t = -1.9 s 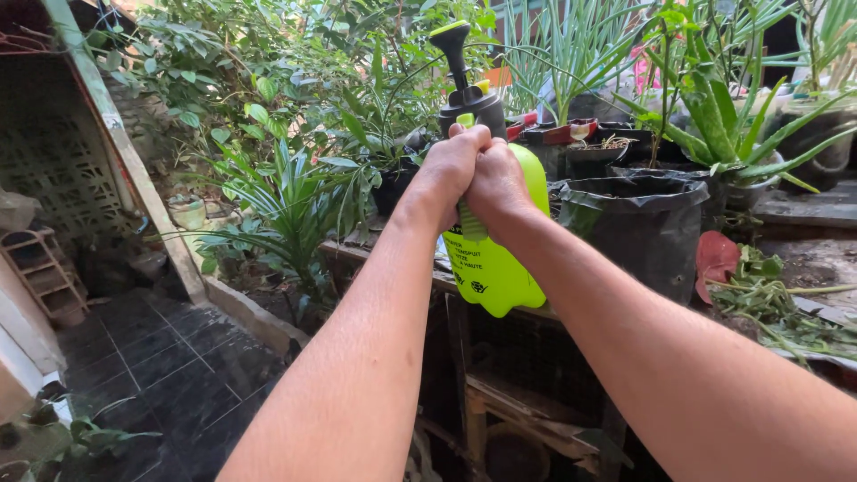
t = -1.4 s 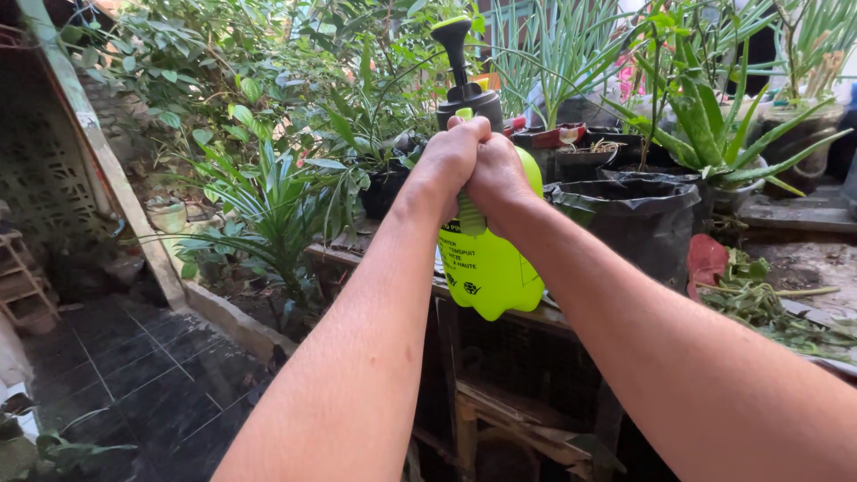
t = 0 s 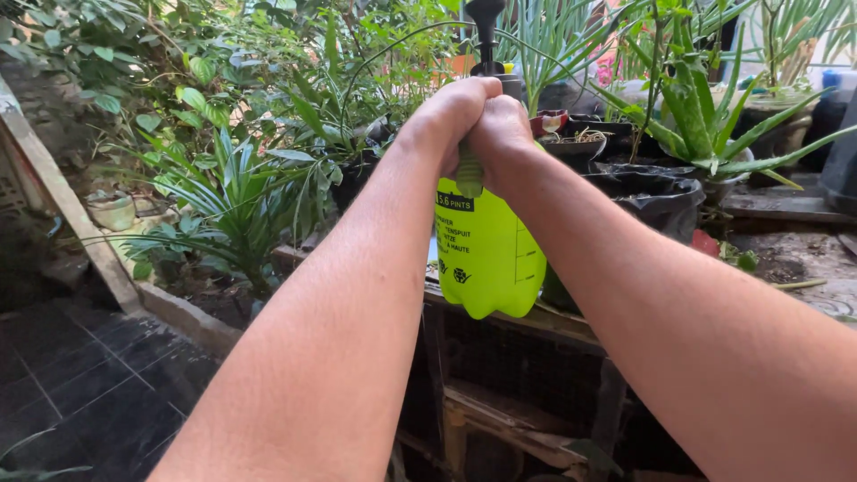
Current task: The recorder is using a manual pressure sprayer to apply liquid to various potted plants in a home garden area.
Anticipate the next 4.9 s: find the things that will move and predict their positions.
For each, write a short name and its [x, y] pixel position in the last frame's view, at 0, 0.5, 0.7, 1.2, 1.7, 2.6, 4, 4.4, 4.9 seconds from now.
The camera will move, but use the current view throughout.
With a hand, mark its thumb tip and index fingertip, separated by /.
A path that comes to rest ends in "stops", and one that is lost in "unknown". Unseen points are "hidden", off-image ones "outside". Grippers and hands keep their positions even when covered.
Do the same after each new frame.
lime green pressure sprayer: [487, 201] [489, 202] [487, 204] [472, 222] [477, 224] [480, 216] [498, 227] stops
left hand: [497, 78]/[505, 110] [498, 80]/[506, 112] [494, 85]/[505, 111] [460, 120]/[473, 141] [473, 119]/[480, 139] [477, 113]/[483, 130] [497, 104]/[506, 121] [518, 109]/[523, 122] [518, 111]/[516, 127]
right hand: [473, 105]/[459, 111] [475, 106]/[461, 112] [470, 114]/[456, 119] [419, 115]/[430, 150] [431, 118]/[435, 147] [433, 112]/[441, 144] [458, 124]/[458, 152] [465, 125]/[459, 135] [469, 120]/[468, 146]

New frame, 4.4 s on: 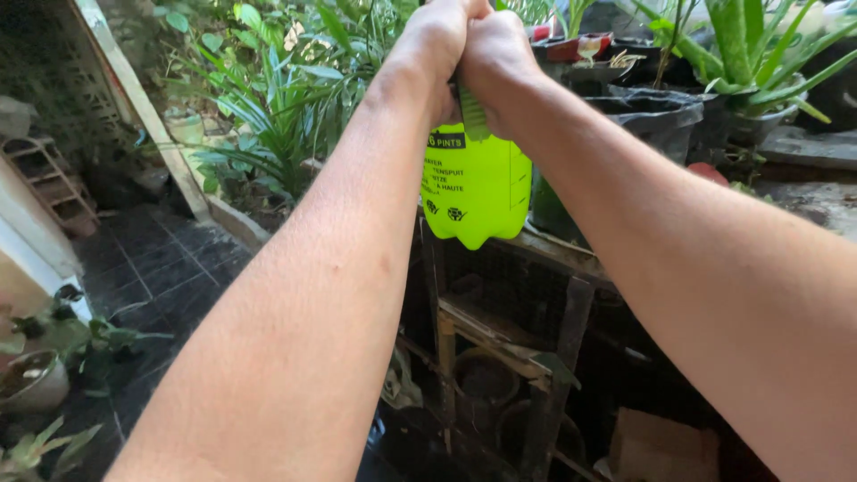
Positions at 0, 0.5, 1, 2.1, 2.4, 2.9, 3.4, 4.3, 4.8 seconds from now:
lime green pressure sprayer: [477, 137] [469, 138] [455, 137] [435, 137] [434, 135] [445, 131] [469, 131] [458, 127] [465, 123]
left hand: [491, 9]/[502, 25] [493, 11]/[497, 32] [483, 30]/[488, 49] [502, 30]/[486, 46] [497, 28]/[485, 49] [512, 33]/[509, 47] [527, 27]/[533, 40] [445, 41]/[464, 50] [458, 28]/[469, 42]
right hand: [444, 28]/[440, 39] [440, 20]/[444, 50] [413, 39]/[418, 62] [434, 35]/[423, 50] [427, 37]/[420, 52] [442, 36]/[440, 62] [459, 22]/[457, 46] [408, 32]/[444, 60] [419, 19]/[447, 43]

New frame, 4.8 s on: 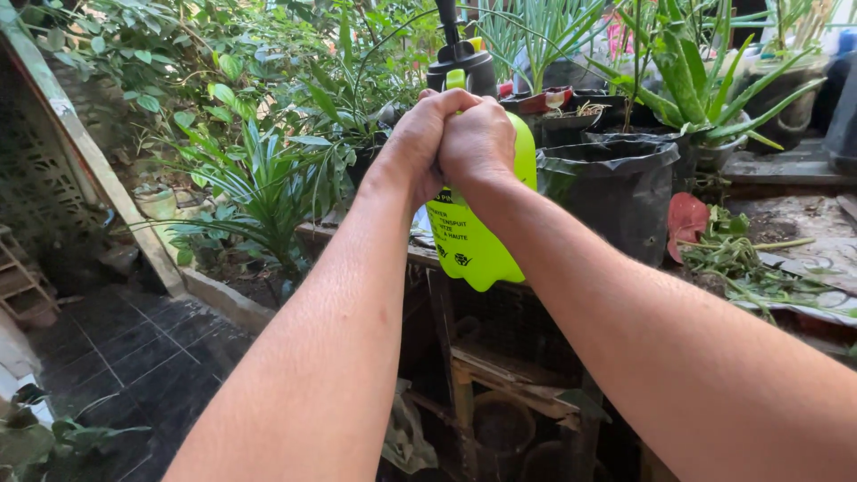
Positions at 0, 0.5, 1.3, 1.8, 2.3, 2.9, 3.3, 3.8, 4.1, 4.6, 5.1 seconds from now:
lime green pressure sprayer: [482, 177] [479, 181] [496, 182] [504, 175] [505, 181] [486, 189] [460, 193] [462, 188] [469, 180] [462, 178] [471, 173]
left hand: [474, 99]/[482, 109] [472, 108]/[485, 112] [494, 117]/[508, 120] [505, 105]/[508, 111] [504, 115]/[515, 119] [475, 131]/[493, 133] [440, 146]/[457, 144] [438, 137]/[457, 138] [440, 125]/[457, 128] [434, 118]/[439, 126] [437, 109]/[449, 120]
right hand: [435, 94]/[457, 110] [433, 104]/[452, 120] [440, 103]/[478, 121] [457, 89]/[488, 115] [450, 100]/[489, 121] [427, 118]/[469, 130] [404, 135]/[449, 133] [407, 119]/[458, 130] [422, 111]/[467, 119] [418, 108]/[458, 122] [426, 103]/[462, 114]

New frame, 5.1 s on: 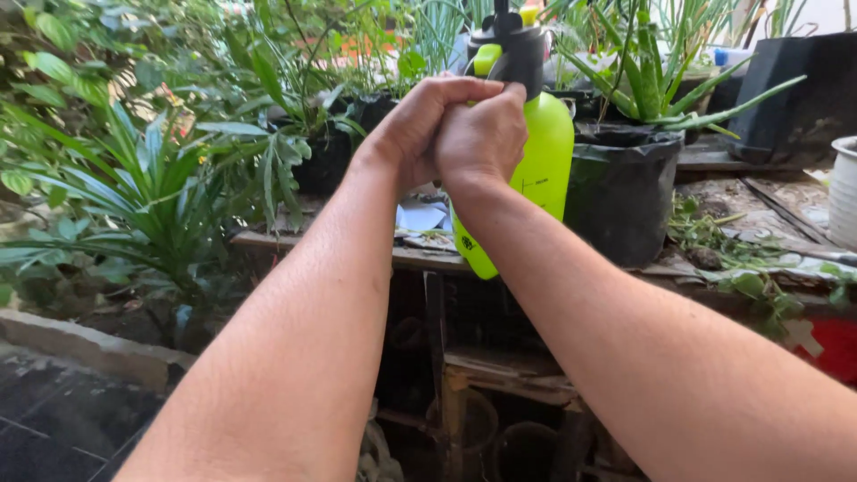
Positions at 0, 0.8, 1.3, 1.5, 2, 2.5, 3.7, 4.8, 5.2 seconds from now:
lime green pressure sprayer: [516, 161] [503, 160] [494, 166] [496, 174] [497, 171] [495, 171] [490, 174] [491, 179] [497, 174]
left hand: [493, 84]/[501, 99] [475, 84]/[488, 102] [480, 77]/[492, 92] [498, 64]/[519, 76] [493, 56]/[513, 62] [498, 59]/[516, 68] [495, 78]/[517, 82] [513, 41]/[528, 57] [521, 37]/[533, 51]
right hand: [455, 79]/[490, 95] [447, 82]/[483, 95] [449, 69]/[489, 89] [480, 78]/[488, 93] [476, 75]/[482, 81] [480, 81]/[482, 88] [476, 98]/[480, 96] [488, 67]/[478, 79] [505, 56]/[485, 63]

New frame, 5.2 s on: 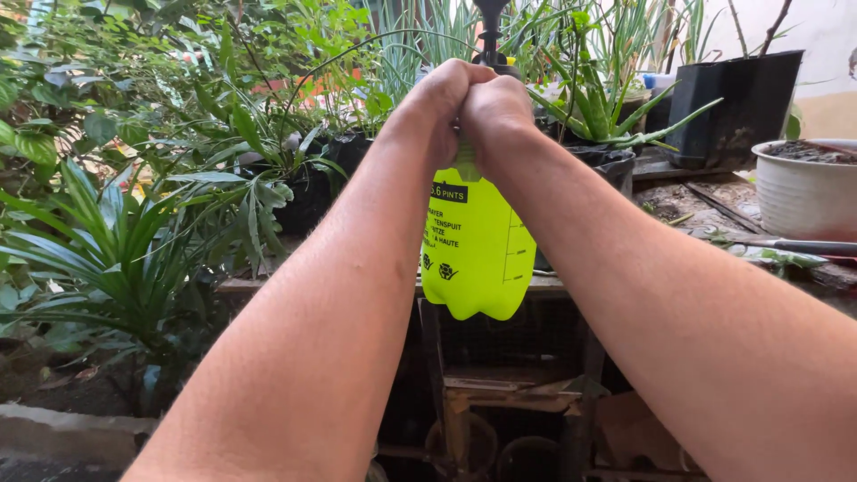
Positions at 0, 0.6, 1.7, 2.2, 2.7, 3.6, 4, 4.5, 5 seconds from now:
lime green pressure sprayer: [482, 198] [481, 195] [456, 201] [454, 198] [457, 201] [453, 202] [455, 204] [457, 207] [456, 193]
left hand: [494, 73]/[503, 85] [490, 71]/[497, 88] [454, 90]/[471, 92] [456, 94]/[473, 99] [463, 100]/[476, 101] [458, 104]/[472, 112] [458, 109]/[471, 111] [462, 113]/[475, 112] [512, 105]/[497, 122]
right hand: [479, 91]/[460, 98] [475, 89]/[457, 95] [443, 109]/[438, 116] [444, 114]/[435, 116] [444, 123]/[432, 119] [437, 127]/[432, 131] [438, 131]/[436, 138] [435, 131]/[435, 128] [460, 109]/[461, 123]

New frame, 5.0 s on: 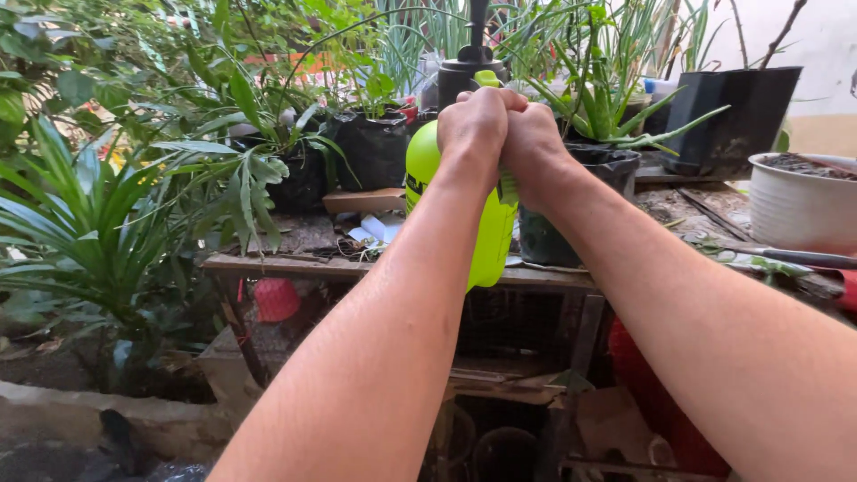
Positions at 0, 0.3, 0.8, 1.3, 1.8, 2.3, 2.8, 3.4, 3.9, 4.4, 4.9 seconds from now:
left hand: [520, 96]/[502, 113] [492, 98]/[488, 111] [525, 93]/[502, 105] [525, 82]/[500, 103] [510, 75]/[487, 94] [516, 77]/[494, 97] [524, 87]/[490, 109] [516, 93]/[481, 117] [517, 92]/[481, 116] [523, 88]/[488, 112] [520, 88]/[489, 112]
right hand: [470, 96]/[468, 110] [449, 115]/[446, 123] [488, 95]/[481, 108] [513, 101]/[504, 114] [492, 96]/[486, 101] [494, 96]/[489, 103] [519, 91]/[514, 111] [519, 105]/[507, 116] [520, 108]/[515, 118] [523, 98]/[514, 109] [520, 94]/[513, 108]

